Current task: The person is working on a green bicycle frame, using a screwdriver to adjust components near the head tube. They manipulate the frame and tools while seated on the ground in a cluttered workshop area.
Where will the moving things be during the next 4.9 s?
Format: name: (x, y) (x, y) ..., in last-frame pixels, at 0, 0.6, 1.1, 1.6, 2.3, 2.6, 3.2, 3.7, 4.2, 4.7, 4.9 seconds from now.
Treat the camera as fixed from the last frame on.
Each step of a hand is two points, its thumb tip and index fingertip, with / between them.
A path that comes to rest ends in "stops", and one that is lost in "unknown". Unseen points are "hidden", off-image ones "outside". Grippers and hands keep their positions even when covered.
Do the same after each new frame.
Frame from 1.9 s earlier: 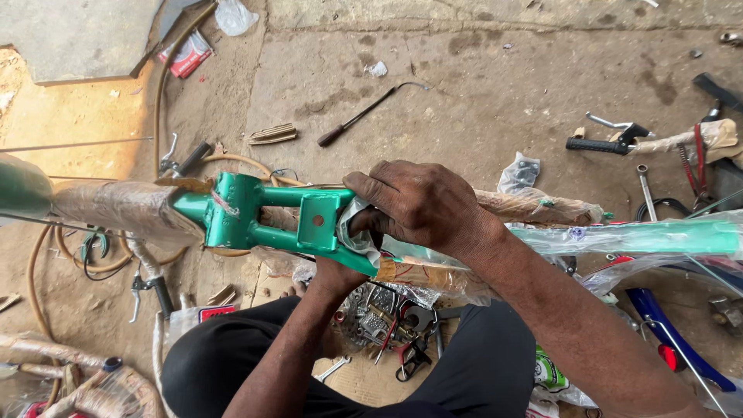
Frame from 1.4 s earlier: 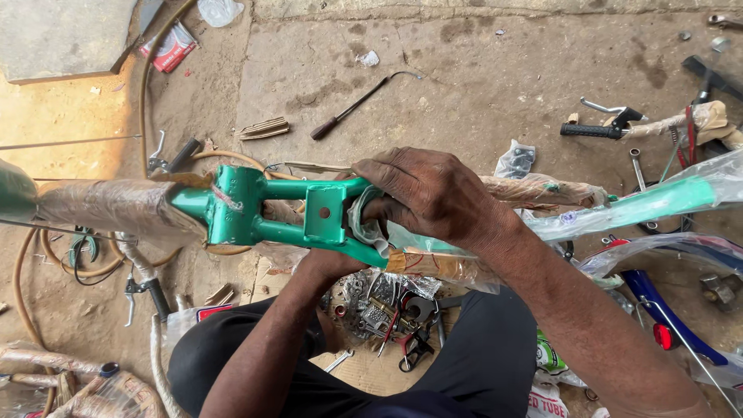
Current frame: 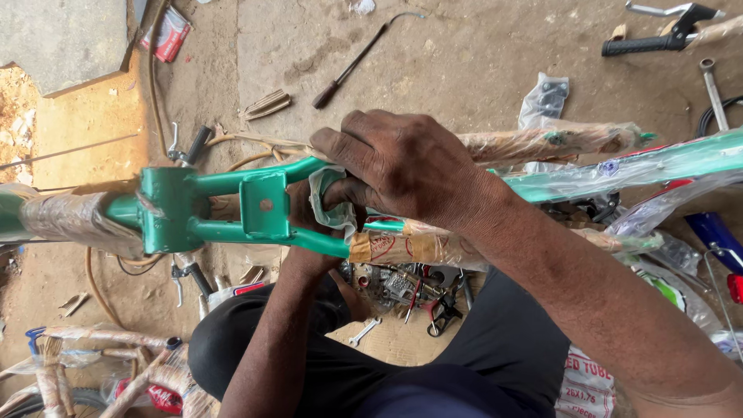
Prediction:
green bicycle frame, partly wrapped: (266, 206) (297, 205) (309, 193) (312, 199) (309, 195) (314, 183) (340, 155) (334, 150) (336, 147) (332, 154) (335, 156)
green mudguard in plastic wrap: (615, 174) (607, 185) (647, 193) (662, 225) (646, 183) (651, 211) (636, 220) (656, 229) (664, 229) (640, 226) (642, 223)
left hand: (360, 208)/(355, 193) (386, 230)/(372, 201) (383, 221)/(379, 179) (387, 218)/(382, 192) (388, 213)/(376, 180) (316, 216)/(313, 187) (319, 205)/(322, 181) (320, 181)/(326, 169) (335, 163)/(335, 152) (330, 173)/(331, 153) (334, 167)/(335, 154)
right hand: (332, 200)/(320, 136) (338, 208)/(319, 151) (346, 179)/(348, 140) (345, 193)/(338, 143) (349, 173)/(354, 144) (343, 179)/(355, 136) (348, 162)/(366, 122) (351, 156)/(368, 113) (349, 153)/(371, 108) (348, 159)/(370, 115) (348, 161)/(366, 117)

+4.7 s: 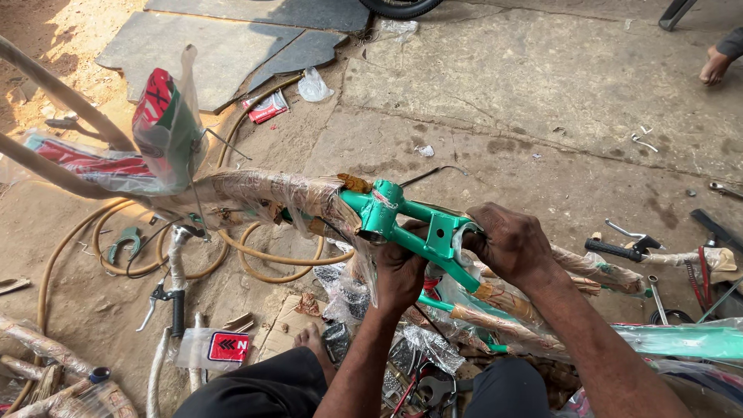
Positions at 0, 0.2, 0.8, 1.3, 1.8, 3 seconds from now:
green mudguard in plastic wrap: (668, 341) (668, 341) (673, 340) (660, 340) (684, 330) (682, 340)

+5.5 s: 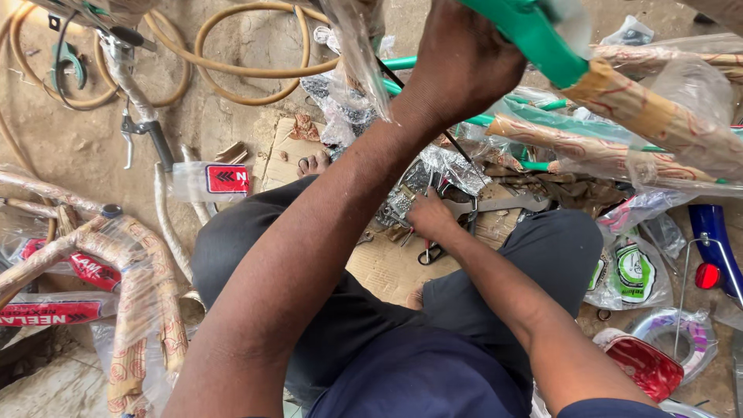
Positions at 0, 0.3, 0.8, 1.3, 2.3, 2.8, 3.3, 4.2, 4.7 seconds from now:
green bicycle frame, partly wrapped: (511, 17) outside outside outside outside outside outside outside outside
red-handled screwdriver: hidden hidden hidden hidden hidden hidden hidden (633, 210) (606, 257)
small silver spanner: hidden hidden hidden hidden hidden hidden hidden (578, 168) (596, 140)
left hand: (543, 16)/(552, 6) (541, 27)/outside (551, 48)/outside (543, 49)/outside (536, 38)/outside (528, 42)/(530, 2) (523, 43)/(525, 15) (541, 203)/(568, 163) (577, 166)/(589, 135)
right hand: (400, 218)/(399, 215) (399, 213)/(403, 209) (410, 205)/(414, 208) (414, 207)/(418, 190) (394, 199)/(397, 193) (396, 199)/(399, 190) (394, 196)/(396, 185) (583, 183)/(603, 161) (597, 213)/(580, 205)

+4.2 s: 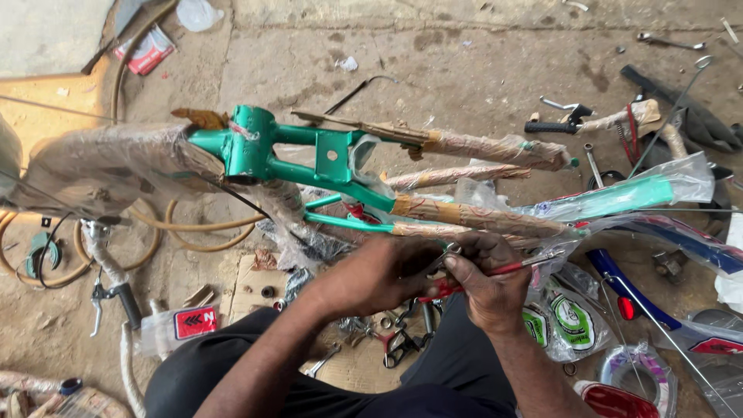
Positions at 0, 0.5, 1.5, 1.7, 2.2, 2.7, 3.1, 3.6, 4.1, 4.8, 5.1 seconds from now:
red-handled screwdriver: (493, 273) (488, 311) (484, 199) (469, 186) (480, 184) (404, 244) (435, 303) (487, 223) (465, 252) (490, 198) (477, 192)
small silver spanner: (445, 253) (444, 234) hidden hidden hidden hidden hidden hidden hidden hidden hidden
left hand: (423, 283)/(434, 252) (436, 253)/(443, 231) (336, 183)/(339, 167) (339, 189)/(336, 168) (335, 213)/(327, 192) (390, 230)/(404, 220) (324, 189)/(333, 170) (397, 241)/(409, 215) (397, 255)/(402, 241) (331, 207)/(326, 185) (336, 197)/(336, 184)
right hand: (457, 261)/(463, 244) (470, 281)/(460, 277) (496, 231)/(498, 193) (487, 218)/(490, 177) (495, 216)/(505, 179) (438, 292)/(414, 260) (440, 323)/(433, 282) (510, 239)/(505, 209) (480, 280)/(465, 239) (517, 221)/(521, 193) (503, 215)/(508, 185)

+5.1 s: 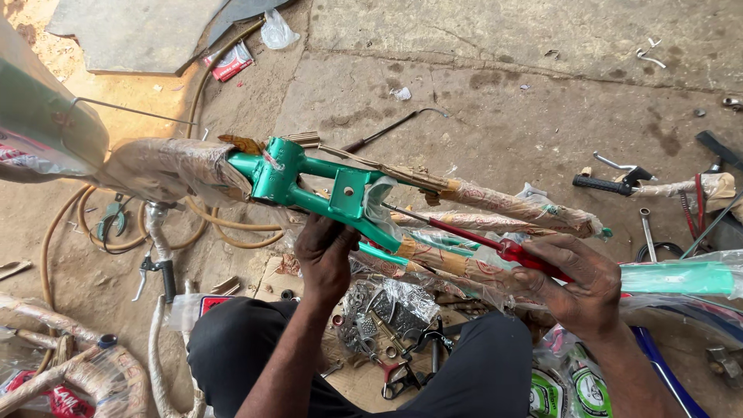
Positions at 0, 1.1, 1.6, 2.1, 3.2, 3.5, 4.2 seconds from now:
red-handled screwdriver: (497, 246) (487, 237) (487, 239) (484, 236) (478, 238) (476, 241) (472, 244)
left hand: (356, 226)/(359, 214) (379, 234)/(352, 208) (383, 221)/(352, 204) (387, 224)/(349, 201) (385, 217)/(343, 192) (387, 224)/(341, 194) (387, 223)/(354, 202)
right hand: (520, 275)/(529, 245) (506, 264)/(517, 241) (504, 265)/(515, 241) (506, 261)/(515, 237) (488, 268)/(495, 242) (493, 270)/(492, 254) (489, 274)/(497, 241)

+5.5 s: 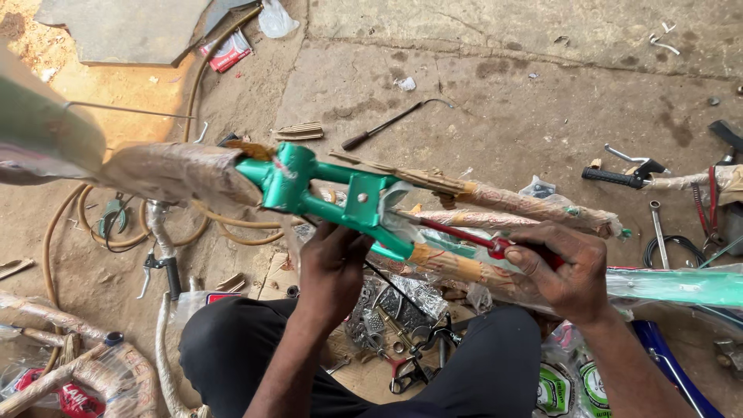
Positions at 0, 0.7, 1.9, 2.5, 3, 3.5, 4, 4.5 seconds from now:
left hand: (366, 239)/(368, 223) (369, 226)/(370, 203) (367, 216)/(370, 199) (365, 224)/(368, 211) (364, 214)/(364, 204) (400, 226)/(362, 196) (409, 225)/(362, 196) (409, 224)/(360, 195)
right hand: (512, 253)/(513, 242) (513, 243)/(517, 234) (503, 262)/(509, 235) (505, 255)/(512, 230) (518, 241)/(499, 227) (509, 271)/(512, 228) (507, 266)/(506, 228) (505, 272)/(506, 234)

